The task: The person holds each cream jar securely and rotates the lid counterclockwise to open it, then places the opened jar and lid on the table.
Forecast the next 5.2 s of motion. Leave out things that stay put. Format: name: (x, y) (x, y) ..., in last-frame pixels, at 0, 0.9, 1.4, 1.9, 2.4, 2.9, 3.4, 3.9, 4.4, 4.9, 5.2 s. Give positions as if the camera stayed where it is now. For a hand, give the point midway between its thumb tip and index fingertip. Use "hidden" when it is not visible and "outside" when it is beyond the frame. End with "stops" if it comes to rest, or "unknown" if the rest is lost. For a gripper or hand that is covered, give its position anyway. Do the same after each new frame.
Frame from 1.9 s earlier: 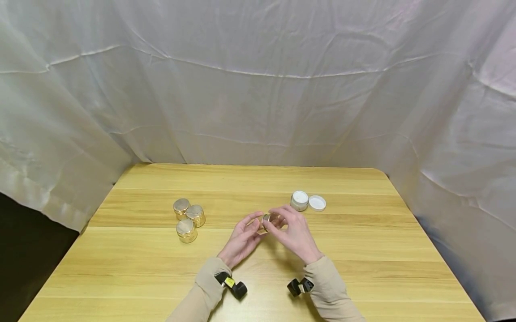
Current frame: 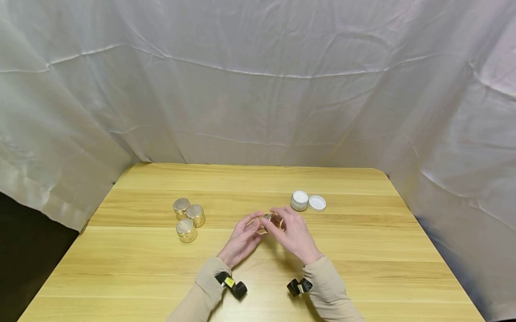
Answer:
gold jar lid with white lining: (268, 220) (268, 222) (274, 220) (278, 216) (281, 215) (279, 211) (277, 206) stops
right hand: (268, 218) (267, 224) (273, 224) (278, 217) (282, 215) (281, 207) (279, 203) (279, 201) (280, 202) (282, 210) (282, 210)

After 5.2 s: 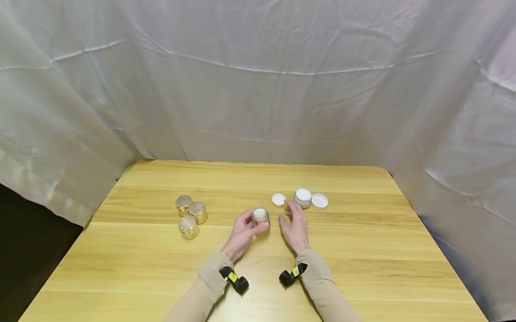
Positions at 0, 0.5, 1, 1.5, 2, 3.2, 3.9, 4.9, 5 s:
small gold cream jar: (260, 217) (263, 202) (264, 198) stops
left hand: (268, 217) (268, 201) (267, 196) (267, 195) (262, 199) (208, 205) (189, 228) stops

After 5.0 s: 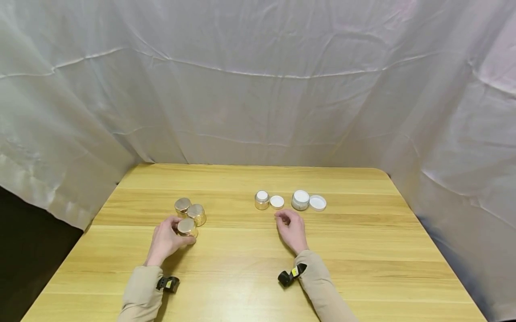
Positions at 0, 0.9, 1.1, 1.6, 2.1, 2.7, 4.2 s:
gold cream jar with lid: (188, 230) (209, 213) (223, 212) (254, 207) (262, 213) stops
left hand: (190, 231) (216, 218) (225, 212) (251, 206) (258, 209) stops
right hand: (278, 217) (278, 217) (278, 217) (278, 217) (278, 215) (269, 209) (260, 213)

